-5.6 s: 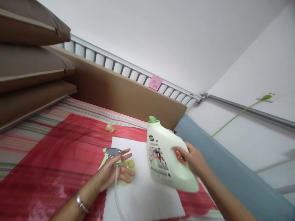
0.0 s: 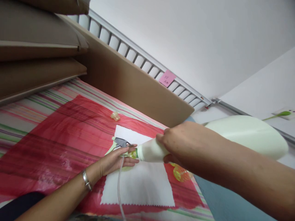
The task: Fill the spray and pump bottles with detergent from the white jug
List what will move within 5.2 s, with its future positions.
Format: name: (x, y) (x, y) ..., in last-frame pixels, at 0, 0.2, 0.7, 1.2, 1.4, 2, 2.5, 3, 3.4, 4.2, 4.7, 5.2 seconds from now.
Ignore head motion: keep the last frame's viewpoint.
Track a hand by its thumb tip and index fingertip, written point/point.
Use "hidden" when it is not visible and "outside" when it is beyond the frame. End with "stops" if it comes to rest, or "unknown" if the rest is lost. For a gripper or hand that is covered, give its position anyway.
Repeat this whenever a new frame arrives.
white detergent jug: (224, 132) (223, 131) (224, 131) (230, 157) (201, 165) (147, 119) (144, 117) stops
grey and green trigger spray head with tube: (121, 144) (121, 144) (121, 144) (119, 142) (119, 143) (120, 141) (110, 130) (114, 134) (128, 154) (171, 137) (144, 145) (141, 144)
left hand: (129, 147)/(136, 145) (128, 148)/(136, 146) (129, 148)/(137, 146) (127, 144)/(135, 143) (126, 145)/(135, 143) (125, 143)/(134, 142) (116, 131)/(126, 129) (124, 142)/(130, 145) (137, 170)/(138, 174) (133, 152)/(133, 145) (132, 160)/(134, 148) (131, 161)/(134, 148)
right hand: (175, 157)/(171, 153) (177, 157)/(170, 154) (174, 158)/(171, 155) (178, 157)/(177, 150) (189, 140)/(190, 139) (154, 119)/(153, 122) (146, 121)/(148, 122) (143, 128)/(141, 123) (130, 157)/(128, 149) (170, 138)/(169, 134) (142, 146)/(143, 144) (139, 146)/(140, 143)

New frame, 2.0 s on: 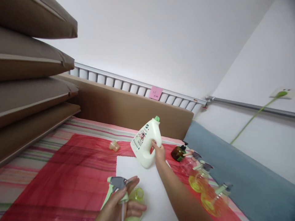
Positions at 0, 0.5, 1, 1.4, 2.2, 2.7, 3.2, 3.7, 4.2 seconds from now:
grey and green trigger spray head with tube: (118, 185) (104, 173) (108, 180) (127, 205) (170, 167) (147, 182) (143, 182) stops
left hand: (124, 186)/(135, 179) (111, 172)/(123, 165) (120, 186)/(128, 189) outside (136, 197)/(135, 184) (139, 207)/(139, 187) (138, 208)/(138, 187) stops
right hand: (153, 141)/(154, 143) (146, 144)/(149, 144) (138, 161)/(137, 154) (129, 211)/(124, 199) (169, 169)/(167, 163) (145, 185)/(145, 180) (141, 186)/(141, 180) (139, 184)/(140, 181) (139, 185)/(140, 183)

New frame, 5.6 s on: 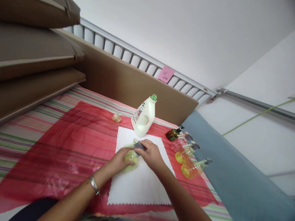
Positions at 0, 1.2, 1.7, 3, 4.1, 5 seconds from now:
left hand: (134, 163)/(135, 149) (139, 157)/(136, 149) (140, 158)/(137, 149) (139, 158)/(136, 151) (140, 161)/(138, 151) (137, 155)/(137, 150)

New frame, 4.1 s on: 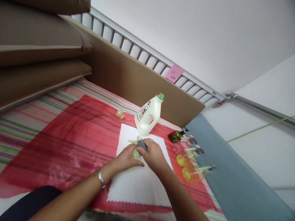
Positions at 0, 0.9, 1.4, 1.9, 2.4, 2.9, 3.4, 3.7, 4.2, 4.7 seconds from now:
round yellow spray bottle: (136, 157) (134, 158) (133, 158) (133, 158) (137, 157) (194, 185) (191, 185) (191, 186) (197, 190) (197, 191)
grey and green trigger spray head with tube: (141, 144) (138, 144) (143, 144) (142, 145) (145, 142) (198, 165) (194, 167) (190, 167) (194, 171) (193, 170)
left hand: (143, 160)/(141, 149) (140, 154)/(140, 149) (141, 157)/(142, 151) (142, 159)/(142, 150) (137, 155)/(137, 144) (128, 163)/(128, 151) (137, 166)/(136, 154) (192, 172)/(197, 158) (202, 172)/(200, 170) (201, 172)/(197, 168)
right hand: (139, 147)/(142, 149) (138, 147)/(141, 147) (140, 147)/(142, 148) (139, 147)/(142, 149) (144, 147)/(147, 147) (198, 169)/(200, 171) (193, 171)/(193, 171) (194, 177)/(194, 165) (192, 177)/(190, 171) (193, 177)/(196, 167)

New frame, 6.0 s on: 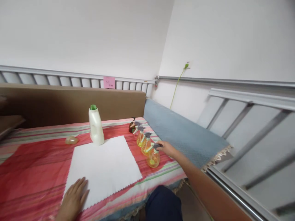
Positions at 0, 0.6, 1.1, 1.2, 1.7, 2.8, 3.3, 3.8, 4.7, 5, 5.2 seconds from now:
left hand: (88, 191)/(88, 181) (85, 178)/(78, 164) (59, 186)/(45, 164) (59, 187)/(47, 164) (61, 190)/(53, 166) unknown
right hand: (155, 147)/(156, 148) (126, 166)/(131, 146) (112, 171)/(116, 149) (115, 172)/(117, 149) (118, 173)/(120, 149) (147, 192)/(142, 184) (147, 193)/(142, 186) (128, 196)/(124, 192) (120, 171)/(134, 148) (121, 179)/(133, 153) (120, 180)/(131, 154)

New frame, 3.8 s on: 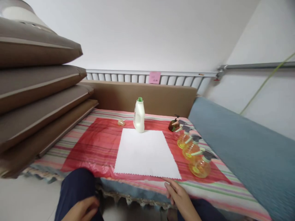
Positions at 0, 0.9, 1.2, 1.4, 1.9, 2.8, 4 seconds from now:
white detergent jug: (139, 115) (139, 115) (139, 115) (139, 115) (139, 115) (140, 114) (133, 133)
left hand: (101, 202)/(103, 199) (123, 149)/(111, 131) (125, 156)/(114, 136) (124, 156)/(113, 136) (126, 165)/(124, 152) (146, 114)/(144, 114) (125, 135)/(126, 131)
right hand: (166, 182)/(161, 178) (165, 156)/(182, 143) (165, 164)/(179, 147) (163, 164)/(176, 147) (161, 172)/(158, 161) (163, 160)/(159, 155) (164, 162)/(160, 158)

